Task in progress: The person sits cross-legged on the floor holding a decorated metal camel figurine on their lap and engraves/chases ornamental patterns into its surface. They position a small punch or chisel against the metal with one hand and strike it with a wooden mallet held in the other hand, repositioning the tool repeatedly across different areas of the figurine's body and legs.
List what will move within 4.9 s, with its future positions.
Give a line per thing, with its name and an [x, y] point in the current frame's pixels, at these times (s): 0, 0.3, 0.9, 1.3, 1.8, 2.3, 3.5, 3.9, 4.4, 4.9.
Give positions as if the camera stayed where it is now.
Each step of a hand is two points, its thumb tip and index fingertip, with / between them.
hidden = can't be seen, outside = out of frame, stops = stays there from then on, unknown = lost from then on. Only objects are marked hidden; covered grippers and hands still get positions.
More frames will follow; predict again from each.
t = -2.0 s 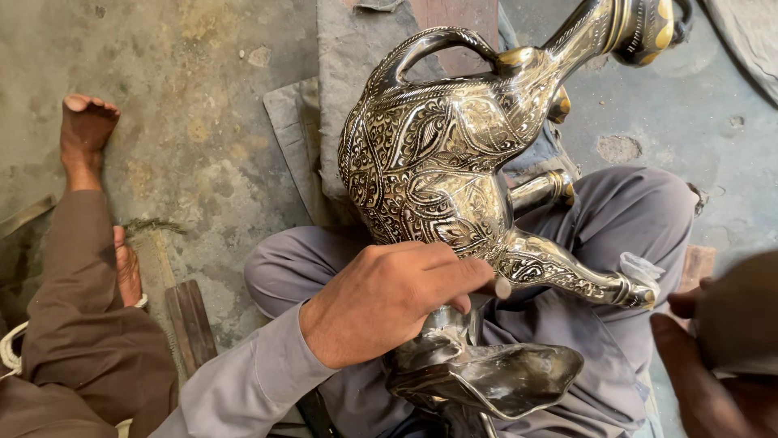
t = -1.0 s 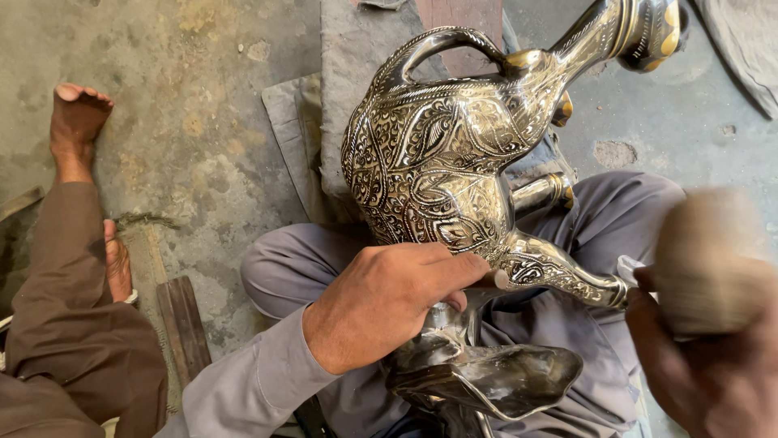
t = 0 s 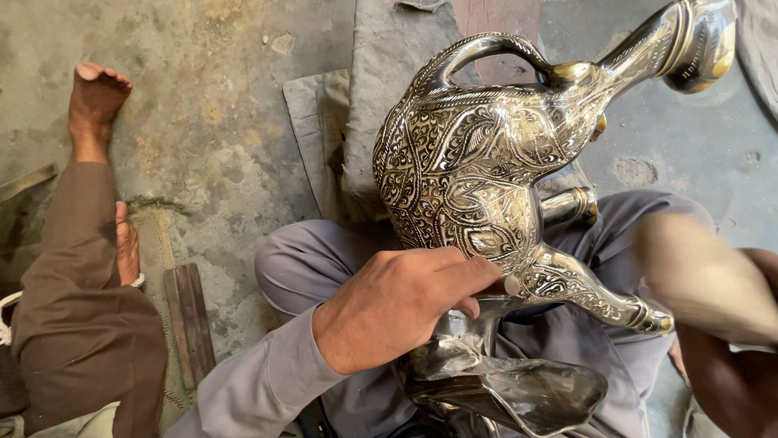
small metal chisel: [501, 286] [475, 327] [481, 337] [586, 371] [577, 360] hidden [562, 370] [543, 365] [525, 355] [532, 357]
flat wooden mallet stick: [717, 286] [698, 330] [696, 359] [772, 386] outside [706, 409] [705, 417] [654, 381] [667, 393] [705, 410]
left hand: [469, 313]/[491, 281] [442, 339]/[477, 317] [505, 360]/[500, 327] [548, 377]/[605, 356] [545, 377]/[589, 345] [541, 378]/[581, 350] [530, 373]/[579, 350] [508, 368]/[559, 352] [501, 365]/[541, 342] [503, 365]/[545, 343]
right hand: [676, 323]/[695, 293] [643, 356]/[662, 327] [653, 417]/[697, 386] outside/[737, 403] outside outside outside/[737, 404] [686, 426]/[698, 379] [708, 436]/[741, 386] outside/[730, 396]

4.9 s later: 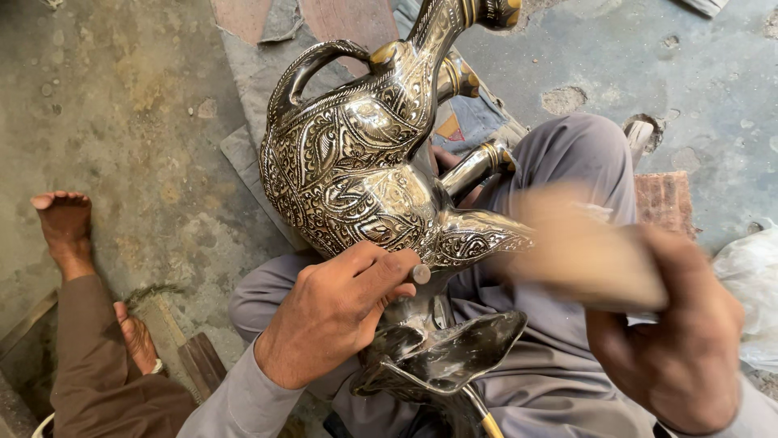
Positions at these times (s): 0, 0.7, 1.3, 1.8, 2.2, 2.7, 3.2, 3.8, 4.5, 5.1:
small metal chisel: [417, 274] [417, 275] [424, 279] [372, 271] [376, 269] [380, 266] [396, 257] [351, 249] [353, 247] [424, 269]
flat wooden mallet stick: [596, 262] [584, 282] [566, 260] [525, 199] [521, 239] [554, 243] [629, 185] [501, 174] [511, 209] [611, 242]
left hand: [400, 292]/[415, 256] [393, 293]/[417, 257] [381, 291]/[409, 264] [366, 282]/[372, 254] [364, 284]/[376, 256] [364, 281]/[379, 256] [363, 275]/[392, 239] [354, 262]/[353, 236] [358, 269]/[358, 238] [445, 277]/[429, 259]
right hand: [613, 297]/[604, 237] [601, 293]/[607, 236] [604, 290]/[594, 230] [567, 232]/[546, 172] [567, 247]/[562, 181] [580, 255]/[576, 183] [575, 247]/[583, 179] [549, 199]/[519, 134] [544, 246]/[534, 172] [650, 264]/[630, 206]

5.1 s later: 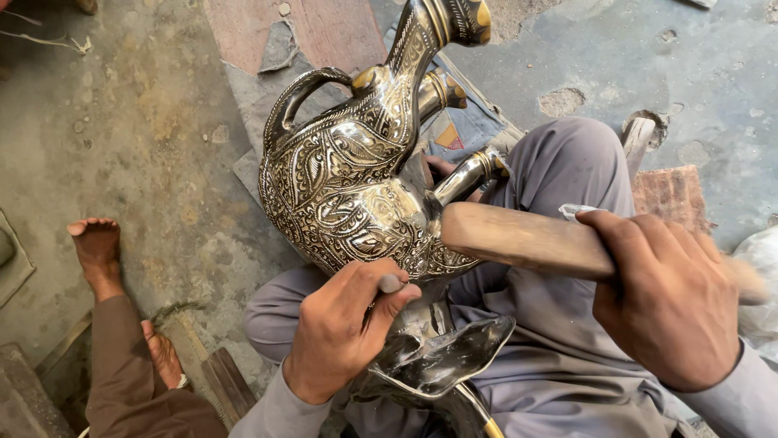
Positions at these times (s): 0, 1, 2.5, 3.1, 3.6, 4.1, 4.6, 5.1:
small metal chisel: [390, 283] hidden [422, 295] [434, 291] [423, 296] [412, 300] [416, 290] [412, 286]
flat wooden mallet stick: [577, 249] [479, 327] [579, 255] [626, 271] [573, 289] [576, 280] [640, 270] [610, 251]
left hand: [411, 290]/[394, 274] [391, 320]/[385, 300] [402, 304]/[422, 277] [417, 307]/[433, 273] [412, 302]/[431, 272] [391, 305]/[414, 287] [395, 304]/[415, 275] [412, 298]/[410, 274]
right hand: [617, 270]/[592, 214] [563, 313]/[522, 236] [620, 279]/[590, 225] [607, 300]/[605, 252] [598, 303]/[602, 255] [621, 308]/[607, 250] [627, 299]/[642, 227] [622, 289]/[630, 218]

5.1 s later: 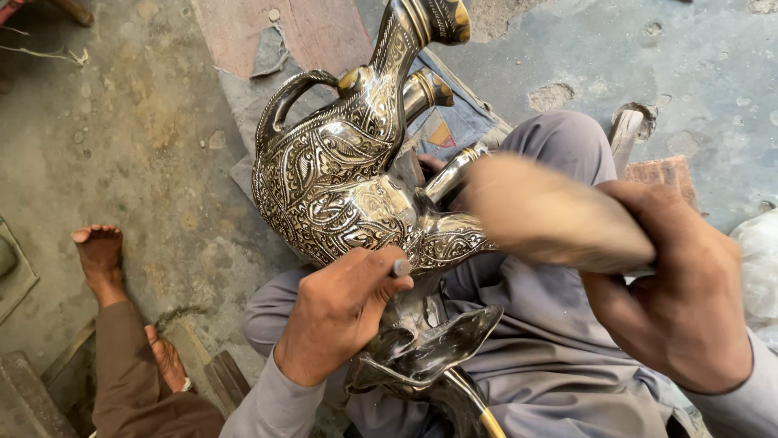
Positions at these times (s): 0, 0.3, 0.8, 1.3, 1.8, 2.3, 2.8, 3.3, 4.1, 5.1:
engraved metal elephant figurine: [344, 201] [344, 201] [344, 201] [344, 201] [344, 201] [344, 201] [342, 220] [274, 188] [274, 123] [278, 139]
small metal chisel: [400, 268] [399, 259] [439, 244] [304, 283] [271, 410] outside outside outside outside outside
flat wooden mallet stick: [577, 225] [563, 227] [575, 220] [693, 189] hidden hidden hidden hidden hidden hidden
left hand: [400, 279]/[397, 256] [410, 274]/[404, 251] [425, 263]/[434, 233] [328, 283]/[319, 269] [283, 409]/[271, 397] outside/[330, 432] unknown
right hand: [590, 260]/[593, 193] [620, 247]/[600, 189] [606, 250]/[595, 193] [661, 248]/[695, 219] [608, 259]/[628, 231] [238, 182]/[231, 141] [190, 139]/[268, 135] outside outside [474, 338]/[471, 355]

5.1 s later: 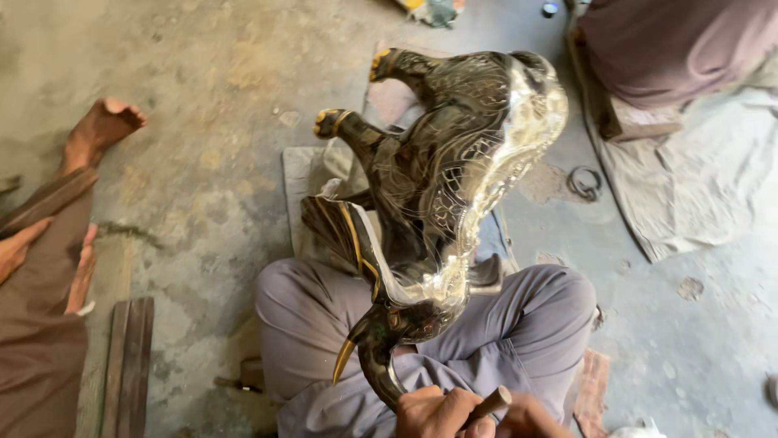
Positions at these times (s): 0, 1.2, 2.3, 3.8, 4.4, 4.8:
engraved metal elephant figurine: [450, 183] [431, 255] [585, 241] stops
small metal chisel: [484, 409] [353, 388] [371, 318] [451, 234] [557, 215] [580, 220]
flat wooden mallet stick: hidden hidden hidden [705, 292] [607, 256] [729, 199]
left hand: [479, 406]/[469, 412] [358, 382]/[372, 375] [388, 322]/[376, 305] [475, 245]/[455, 217] [559, 242]/[564, 195] [565, 243]/[585, 207]
right hand: [507, 390]/[491, 402] outside [542, 408]/[562, 419] [675, 296]/[699, 287] [618, 267]/[614, 234] [673, 254]/[699, 212]

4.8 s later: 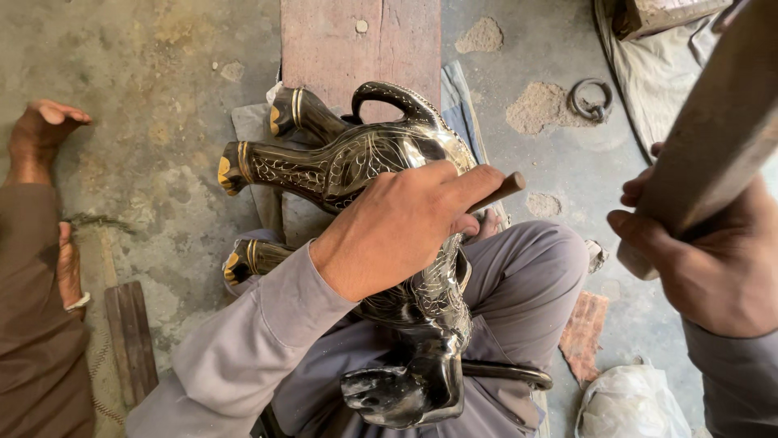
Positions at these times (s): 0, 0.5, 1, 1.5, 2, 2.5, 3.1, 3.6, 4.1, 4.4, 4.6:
small metal chisel: [492, 195] [449, 187] [395, 235] [392, 216] [469, 191] [518, 246] [488, 198] [477, 183] [393, 211] [432, 198] [487, 194]
flat wooden mallet stick: [705, 140] [587, 152] [493, 181] [532, 104] [601, 166] [568, 295] [534, 258] [604, 205] [551, 135] [568, 120] [645, 170]
left hand: [477, 223]/[496, 178] [460, 213]/[449, 172] [428, 226]/[403, 222] [429, 217]/[402, 215] [465, 220]/[465, 180] [490, 236]/[497, 234] [477, 227]/[503, 169] [474, 205]/[480, 167] [425, 222]/[395, 205] [451, 217]/[433, 180] [470, 213]/[489, 181]
right hand: [627, 217]/[664, 160] [631, 174]/[623, 121] [612, 189]/[556, 127] [610, 121]/[581, 81] [639, 191]/[631, 136] [548, 311]/[576, 300] [547, 275]/[553, 240] [623, 240]/[633, 203] [629, 167]/[594, 112] [664, 167]/[616, 100] [652, 206]/[647, 166]

